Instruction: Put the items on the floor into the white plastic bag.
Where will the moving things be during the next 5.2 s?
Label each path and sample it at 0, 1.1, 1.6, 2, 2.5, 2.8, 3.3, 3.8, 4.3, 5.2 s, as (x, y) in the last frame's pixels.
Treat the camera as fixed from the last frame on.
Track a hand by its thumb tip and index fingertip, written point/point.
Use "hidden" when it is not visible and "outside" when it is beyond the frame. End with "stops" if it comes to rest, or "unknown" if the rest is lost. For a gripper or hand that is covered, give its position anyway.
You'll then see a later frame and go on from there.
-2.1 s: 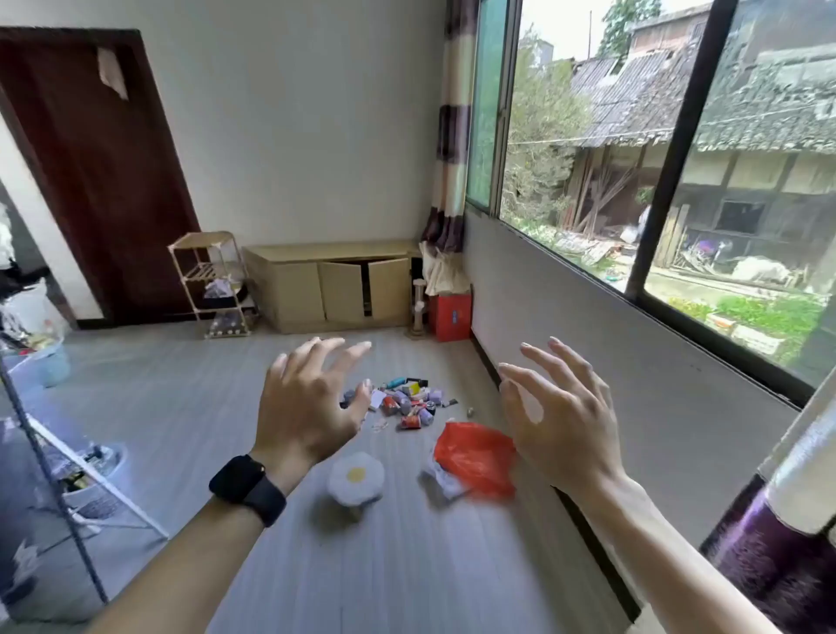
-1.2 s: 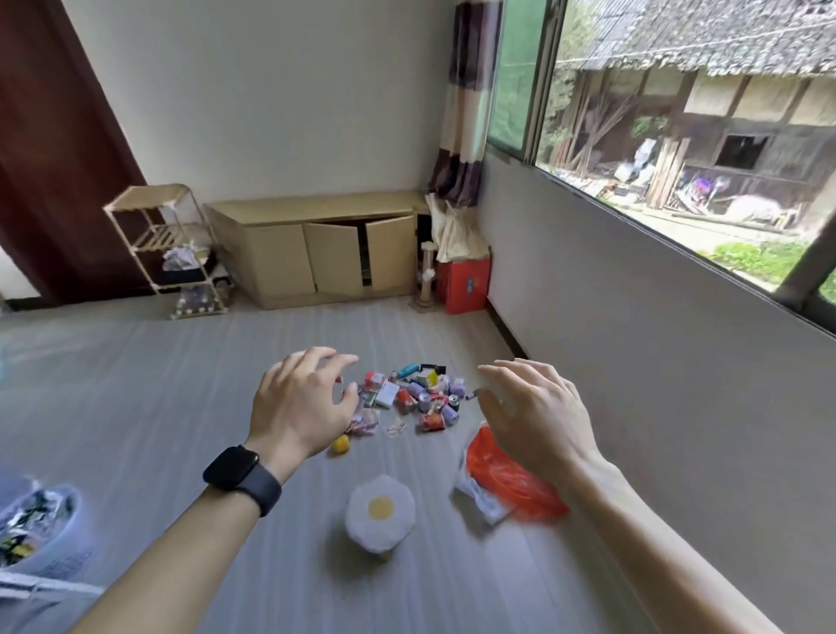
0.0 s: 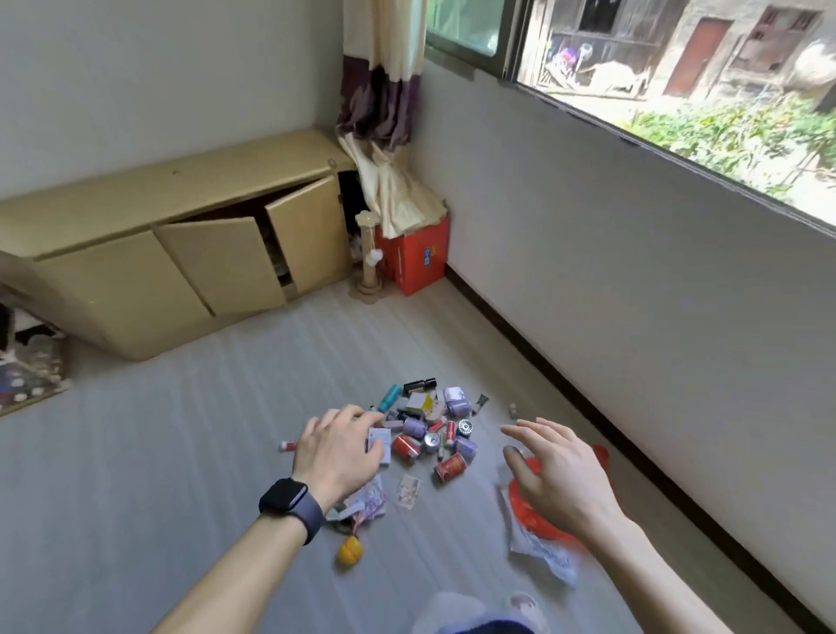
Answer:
white plastic bag: (541, 549) (541, 549) (541, 549) (508, 510) (519, 491) (523, 486) (526, 475) (530, 491) (520, 484) (522, 493)
red plastic bag: (538, 512) (538, 512) (538, 512) (575, 516) (613, 526) (621, 531) stops
left hand: (380, 435)/(382, 410) (501, 395)/(501, 394) (504, 453)/(520, 431) (503, 454)/(502, 455) (504, 430)/(505, 433) (522, 445)/(532, 453) (509, 468)/(512, 470) (520, 453)/(529, 466) (516, 457)/(510, 448) (506, 440)/(507, 442)
right hand: (509, 450)/(503, 434) (549, 417)/(549, 422) (522, 465)/(543, 447) (536, 481)/(541, 479) (551, 497)/(562, 493) (541, 453)/(550, 447) (520, 464)/(523, 462) (546, 486)/(552, 465) (568, 485)/(569, 487) (578, 494)/(575, 491)

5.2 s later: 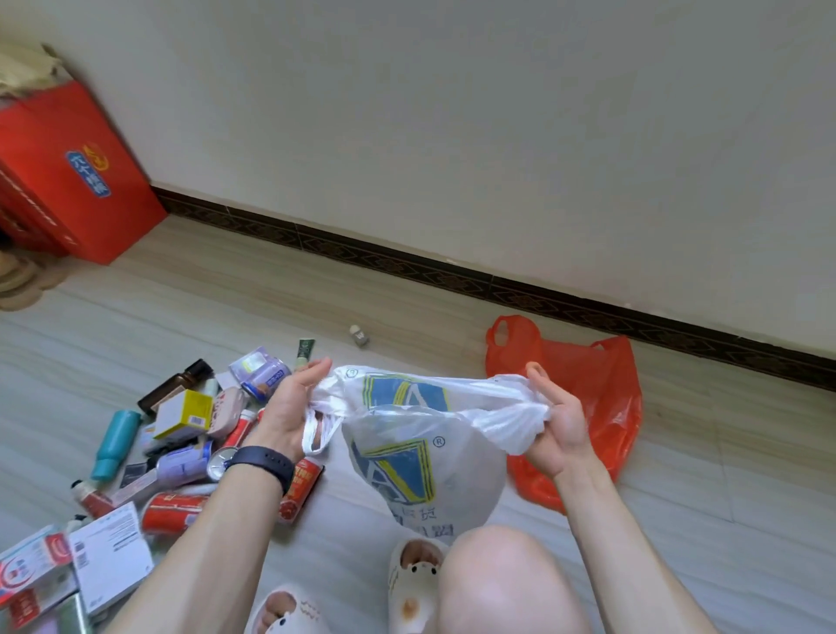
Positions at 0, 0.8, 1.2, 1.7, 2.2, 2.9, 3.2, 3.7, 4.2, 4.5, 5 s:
white plastic bag: (425, 444) (427, 459) (429, 415) (429, 437) (424, 481) (429, 439) (428, 437) (428, 428) (427, 444) (419, 439) (427, 436)
left hand: (336, 363)/(343, 366) (378, 422)/(380, 381) (366, 451)/(368, 378) (389, 450)/(408, 432) (385, 498)/(393, 438) (396, 436)/(392, 413) (393, 429)/(405, 418) (387, 432)/(402, 396) (396, 467)/(409, 411) (389, 427)/(393, 413) (148, 509)/(145, 489)
right hand: (518, 370)/(509, 372) (509, 450)/(484, 405) (503, 443)/(504, 362) (488, 450)/(476, 405) (486, 475)/(463, 445) (456, 451)/(464, 423) (456, 449)/(447, 437) (463, 412)/(454, 388) (449, 470)/(432, 415) (420, 432)/(409, 399) (256, 455)/(233, 422)

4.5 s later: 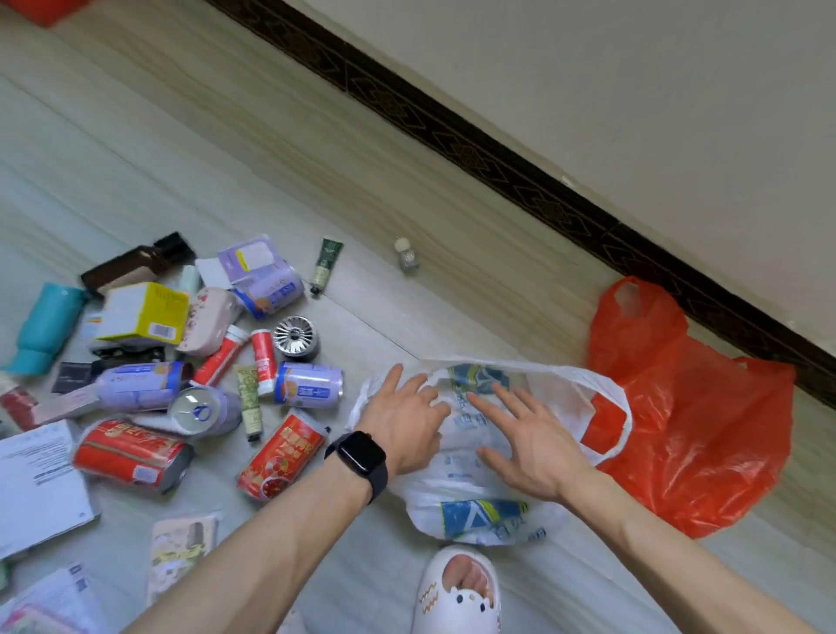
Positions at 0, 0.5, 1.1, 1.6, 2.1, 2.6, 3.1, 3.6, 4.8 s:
white plastic bag: (473, 451) (492, 456) stops
purple drink can: (310, 386) (310, 386) (310, 386) (303, 376) (508, 419) (492, 403) stops
purple drink can: (204, 412) (204, 412) (204, 412) (202, 404) (438, 405) (459, 403) stops
red food can: (282, 456) (282, 456) (282, 456) (282, 456) (282, 456) (282, 456) (282, 456) (264, 479) (534, 454)
red food can: (132, 455) (132, 455) (132, 455) (132, 455) (132, 455) (132, 455) (132, 455) (149, 450) (391, 408)
left hand: (438, 425)/(443, 399) (39, 541)/(46, 484) (197, 472)/(192, 390) (219, 420)/(192, 375) (448, 433)/(435, 379) (442, 421)/(453, 370) (223, 411)/(224, 355) (133, 433)/(78, 445) (416, 424)/(356, 360)
right hand: (478, 444)/(471, 388) (239, 490)/(205, 417) (292, 410)/(260, 365) (293, 409)/(299, 354) (493, 451)/(516, 409) (477, 424)/(491, 374) (350, 443)/(350, 392) (303, 482)/(264, 452) (521, 487)/(531, 437)

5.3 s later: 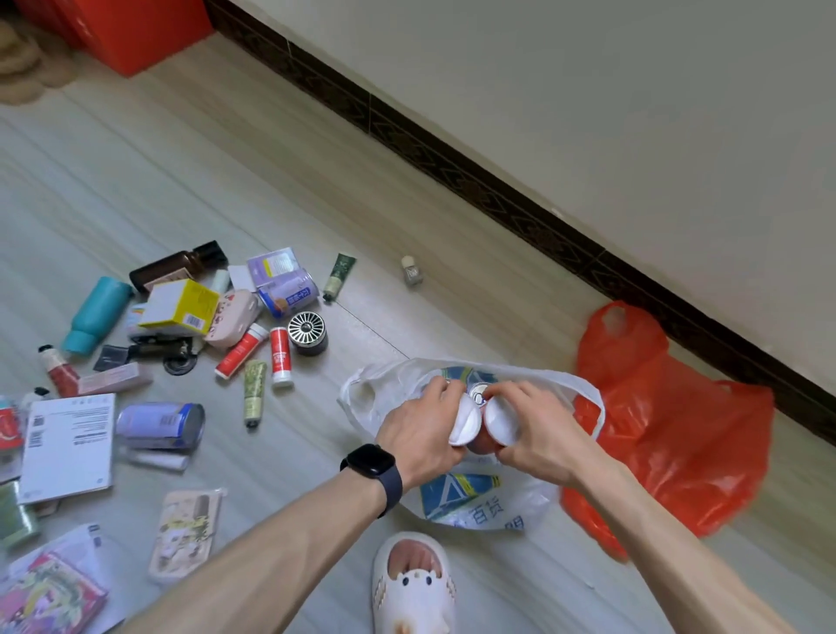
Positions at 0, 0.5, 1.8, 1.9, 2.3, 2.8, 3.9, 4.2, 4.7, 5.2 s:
red food can: (498, 422) (483, 445) (493, 448) stops
red food can: (464, 420) (448, 442) hidden hidden hidden hidden (447, 451) stops
purple drink can: (159, 426) (159, 426) (159, 426) (159, 426) (159, 426) (162, 419) (559, 414) (534, 411) (526, 417) (523, 427)
purple drink can: outside outside outside outside outside outside (406, 377) (406, 414) (409, 437) (407, 438)
left hand: (465, 442)/(461, 390) (459, 474)/(448, 419) (213, 449)/(220, 412) (129, 486)/(134, 456) outside outside (432, 398)/(400, 351) (417, 399)/(403, 410) (415, 462)/(417, 410) (368, 406)/(338, 391)
right hand: (495, 450)/(484, 397) (472, 474)/(476, 420) (317, 470)/(313, 440) (267, 469)/(262, 436) (157, 447)/(146, 401) (159, 444)/(190, 411) (533, 426)/(589, 396) (508, 405)/(568, 400) (505, 432)/(540, 408) (571, 420)/(622, 391)

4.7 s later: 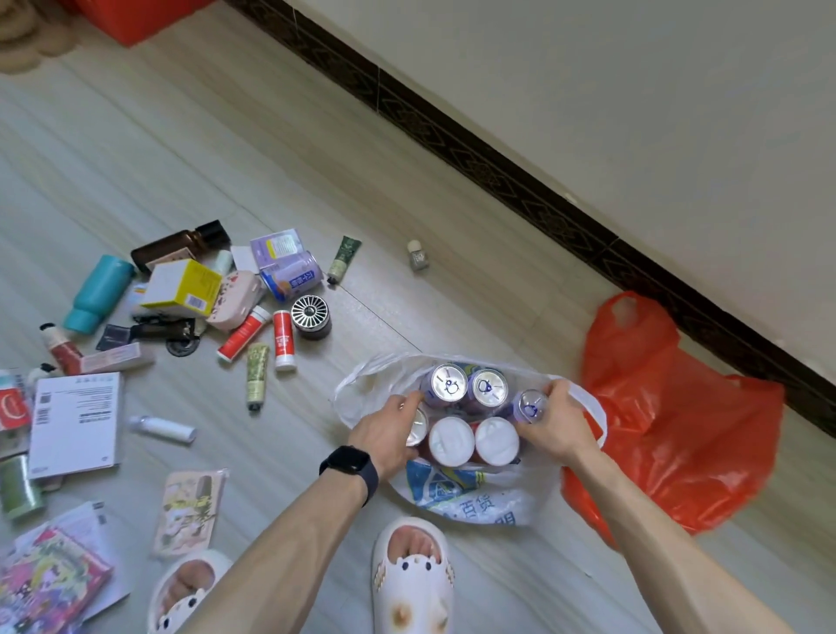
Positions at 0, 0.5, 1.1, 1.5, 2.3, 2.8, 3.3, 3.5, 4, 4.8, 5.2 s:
white plastic bag: (468, 444) (468, 444) (478, 441) (476, 431) (474, 414) (474, 414) (474, 414) (474, 414) (474, 414) (481, 443) (485, 440)
flat white box: (74, 424) (74, 424) (74, 424) (74, 424) (74, 424) (74, 424) (74, 424) (74, 422) (130, 373) (521, 418) (536, 438)
small red and white box: (13, 408) (13, 408) (13, 408) (13, 408) (13, 408) (13, 408) (13, 408) (12, 422) (65, 397) (405, 578) (431, 553)
left hand: (417, 449)/(419, 398) (371, 392)/(340, 376) (387, 373)/(365, 317) (419, 394)/(430, 383) (404, 423)/(421, 374) (0, 562)/outside outside (7, 440)/outside (91, 411)/(63, 407) (370, 574)/(398, 512) (370, 552)/(390, 508)
right hand: (508, 422)/(545, 399) (576, 412)/(630, 385) (602, 415)/(598, 399) (538, 403)/(548, 411) (466, 448)/(474, 363) (160, 478)/(118, 401) (61, 427)/(121, 375) (53, 416)/(111, 392) (115, 361)/(134, 325) (515, 431)/(543, 414) (531, 452)/(556, 435)

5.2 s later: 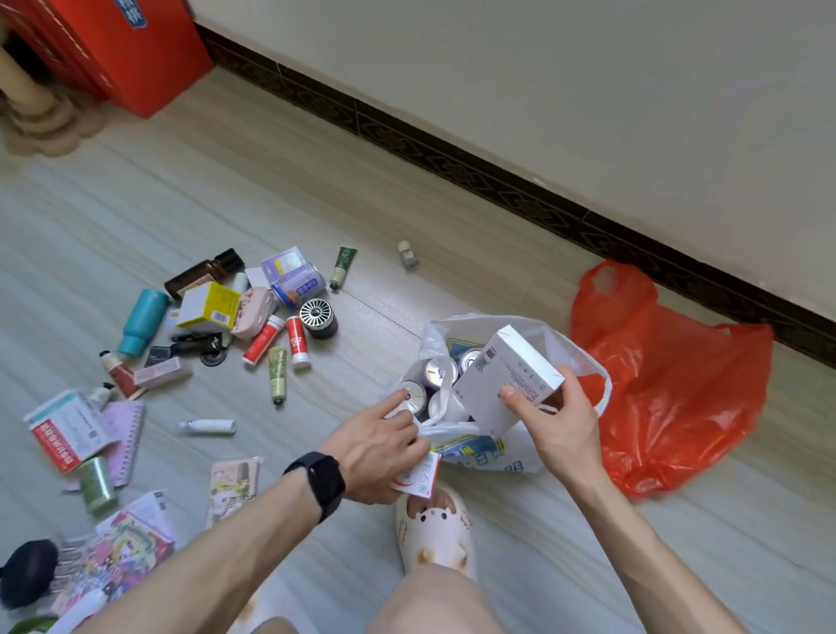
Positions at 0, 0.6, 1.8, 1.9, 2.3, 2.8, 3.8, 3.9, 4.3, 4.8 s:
white plastic bag: (490, 412) (477, 413) (486, 394) (488, 395) (467, 410) (471, 410) (309, 296) stops
purple drink can: (298, 286) (298, 286) (298, 286) (298, 286) (298, 286) (298, 286) (298, 286) (298, 286) (305, 280) (286, 330)
flat white box: (507, 380) (486, 450) hidden hidden (427, 432) (427, 432) hidden hidden hidden hidden
small red and white box: (418, 475) (385, 520) (543, 449) (498, 450) (498, 450) (498, 450) hidden hidden hidden hidden
black canister with vented silver lid: (317, 316) (317, 316) (317, 316) (317, 316) (317, 316) (317, 316) (317, 316) (317, 316) (355, 331) (442, 365)
left hand: (378, 494)/(392, 457) (372, 534)/(380, 485) (533, 462)/(507, 423) (507, 465)/(486, 439) (395, 418)/(409, 383) (413, 426)/(403, 339) (224, 350)/(222, 323) (257, 324)/(256, 294) (307, 301)/(287, 289) (286, 337)/(298, 312)
right hand: (504, 393)/(525, 376) (501, 474)/(498, 444) (562, 470)/(566, 459) (564, 467)/(569, 458) (507, 428)/(543, 442) (540, 430)/(547, 352) (306, 327)/(284, 289) (313, 331)/(286, 301) (344, 357)/(332, 343) (420, 378)/(444, 347)

